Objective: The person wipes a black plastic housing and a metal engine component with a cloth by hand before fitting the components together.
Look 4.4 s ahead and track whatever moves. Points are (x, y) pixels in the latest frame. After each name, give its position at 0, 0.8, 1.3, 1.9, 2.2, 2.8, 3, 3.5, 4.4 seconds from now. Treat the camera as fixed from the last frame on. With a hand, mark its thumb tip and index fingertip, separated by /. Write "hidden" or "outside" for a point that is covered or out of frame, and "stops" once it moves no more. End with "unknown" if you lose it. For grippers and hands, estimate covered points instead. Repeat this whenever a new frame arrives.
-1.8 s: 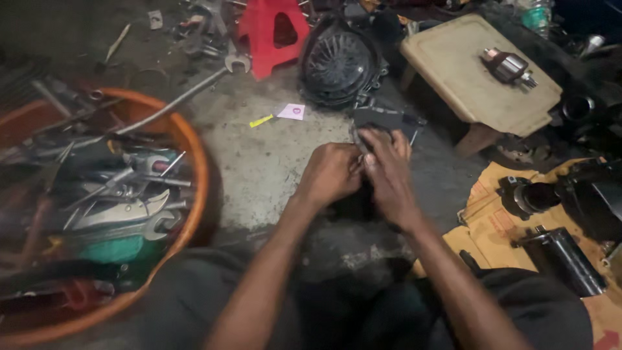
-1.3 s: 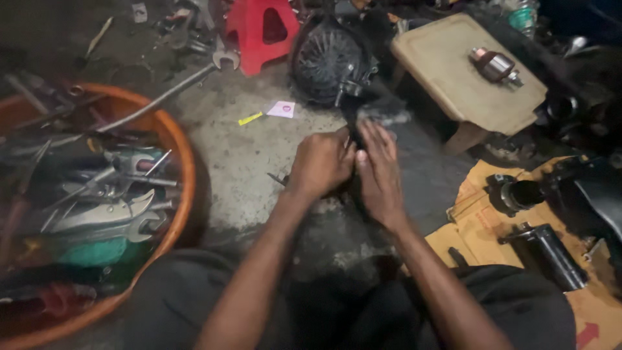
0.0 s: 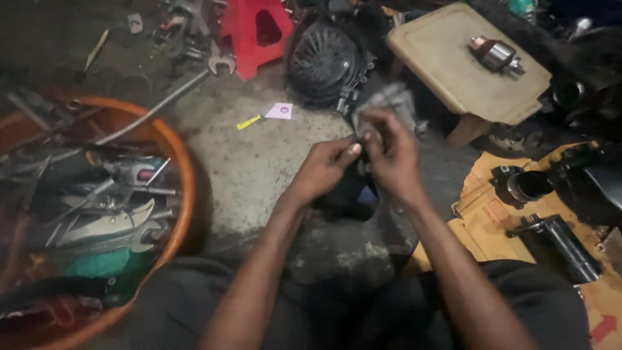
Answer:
glossy black plastic housing: (356, 170) (319, 139) (319, 135) (309, 139) (309, 147) (311, 137) (306, 140) (310, 129) (333, 155)
grey striped cloth: (387, 112) (357, 145) (357, 147) (326, 161) (337, 140) (340, 150) (329, 158) (362, 138) (363, 202)
left hand: (359, 148)/(355, 152) (305, 129)/(308, 124) (307, 130)/(305, 122) (287, 133)/(298, 128) (289, 150)/(275, 150) (275, 142)/(267, 148) (272, 139)/(274, 146) (275, 124)/(285, 132) (307, 129)/(308, 141)
right hand: (371, 135)/(369, 114) (346, 159)/(348, 150) (343, 167)/(339, 160) (319, 187)/(317, 177) (318, 174)/(317, 163) (332, 184)/(328, 162) (318, 190)/(303, 160) (354, 155)/(362, 136) (379, 140)/(377, 138)

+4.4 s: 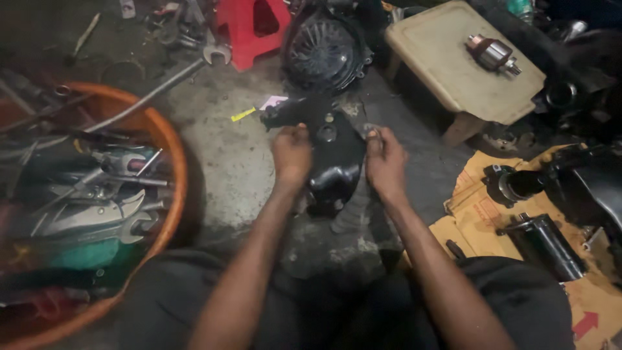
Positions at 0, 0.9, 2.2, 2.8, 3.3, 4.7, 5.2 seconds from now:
glossy black plastic housing: (328, 151) (323, 131) (291, 120) (285, 124) (293, 118) (315, 93) (361, 117)
grey striped cloth: (358, 199) (385, 157) (333, 125) (329, 178) (310, 146) (356, 183) (372, 189)
left hand: (303, 123)/(303, 135) (281, 116)/(292, 125) (259, 122)/(262, 125) (253, 123)/(266, 127) (259, 122)/(272, 125) (272, 88)/(280, 112) (310, 118)/(344, 113)
right hand: (376, 137)/(373, 134) (429, 114)/(417, 133) (327, 163)/(329, 146) (324, 188)/(333, 169) (317, 190)/(312, 169) (391, 147)/(380, 138) (406, 117)/(399, 113)

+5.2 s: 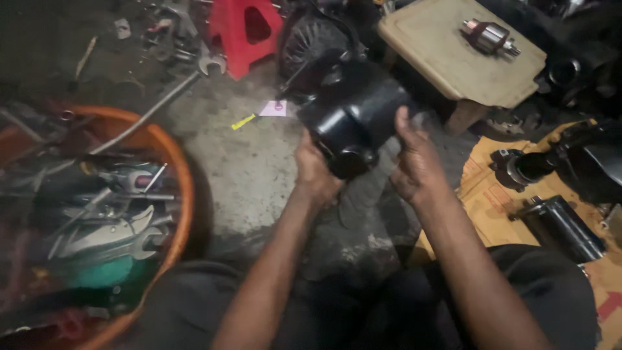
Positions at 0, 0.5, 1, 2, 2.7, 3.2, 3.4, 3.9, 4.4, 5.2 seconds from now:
glossy black plastic housing: (352, 115) (354, 125) (607, 93) outside outside outside outside outside outside (590, 158)
grey striped cloth: (374, 185) (378, 172) (513, 192) (568, 187) (528, 219) (374, 213) (336, 173) (321, 194) (333, 199) (284, 174)
left hand: (306, 118)/(340, 110) (322, 110)/(327, 106) (498, 133)/(495, 125) outside (473, 197)/(472, 194) (354, 179)/(361, 180) (318, 187)/(322, 182) (299, 175)/(303, 176) (324, 192)/(329, 165) (278, 161)/(283, 152)
right hand: (402, 109)/(396, 106) (398, 118)/(390, 143) (609, 108)/(580, 108) (560, 214)/(536, 199) (592, 187)/(554, 175) (455, 165)/(459, 161) (571, 149)/(589, 140) outside outside (529, 114)/(535, 89)

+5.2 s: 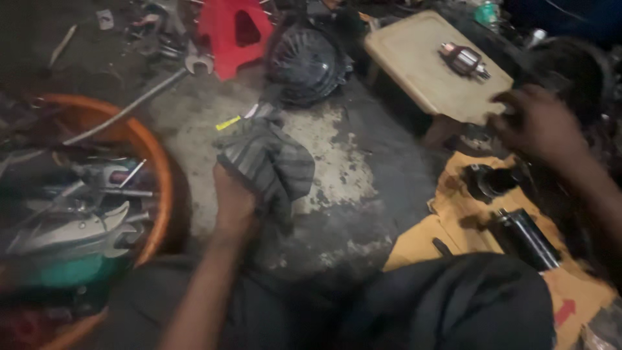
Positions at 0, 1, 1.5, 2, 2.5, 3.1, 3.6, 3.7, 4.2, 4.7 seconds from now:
grey striped cloth: (267, 165) (348, 192) (330, 176) (317, 196) (328, 209) (323, 224) (326, 223) (324, 221) (323, 212) (313, 218)
black engine cover with oval opening: hidden (368, 4) (356, 17) outside (329, 125) (292, 149) (301, 153) (298, 149) (301, 136) (286, 131)
left hand: (261, 153)/(267, 144) (324, 191)/(321, 186) (320, 190)/(318, 187) (310, 204)/(310, 200) (304, 232)/(303, 225) (249, 163)/(234, 161) (255, 162)/(239, 169) (252, 157)/(238, 168) (255, 132)/(256, 137) (250, 134)/(253, 135)
right hand: (494, 126)/(500, 104) outside outside outside (402, 109)/(397, 83) (347, 141)/(349, 128) (352, 199)/(360, 193) (369, 191)/(372, 190) (390, 142)/(399, 149) (319, 168)/(317, 158)

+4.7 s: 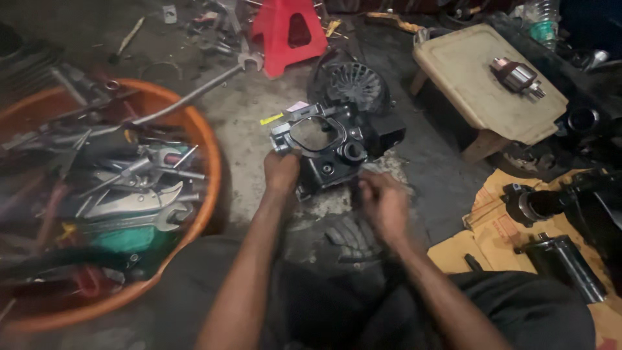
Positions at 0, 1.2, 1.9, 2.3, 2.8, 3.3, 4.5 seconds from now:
left hand: (299, 146)/(301, 147) (293, 156)/(288, 164) (296, 157)/(291, 161) (299, 157)/(294, 161) (302, 159)/(296, 164) (299, 160)/(288, 167) (296, 159)/(286, 167)
right hand: (363, 184)/(361, 174) (372, 185)/(372, 172) (388, 170)/(392, 165) (368, 172)/(376, 163) (385, 176)/(386, 165) (367, 174)/(375, 165) (365, 174)/(365, 170)

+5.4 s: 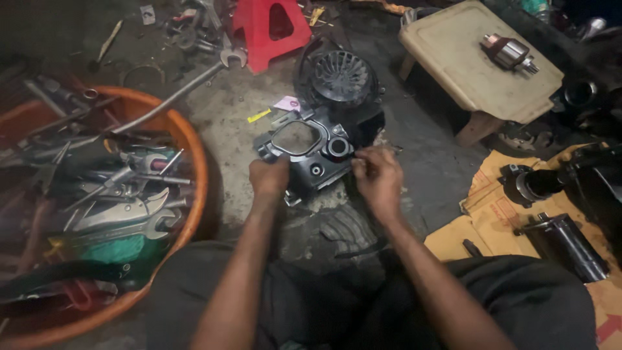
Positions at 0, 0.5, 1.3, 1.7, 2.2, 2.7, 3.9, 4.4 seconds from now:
grey striped cloth: (352, 224) (354, 225) (350, 225) (352, 226) (350, 227) (346, 230) (329, 224) (343, 229)
black engine cover with oval opening: (319, 146) (318, 148) (316, 148) (317, 149) (317, 146) (321, 145) (343, 150) (346, 145)
left hand: (286, 156)/(272, 165) (282, 156)/(265, 165) (282, 155)/(269, 164) (285, 154)/(270, 164) (285, 152)/(272, 162) (287, 152)/(274, 164) (300, 149)/(296, 153) (305, 148)/(306, 150)
right hand: (362, 162)/(364, 155) (375, 159)/(374, 154) (368, 162)/(366, 155) (371, 170)/(370, 164) (368, 160)/(367, 155) (345, 174)/(343, 164) (333, 180)/(335, 157) (346, 166)/(350, 150)

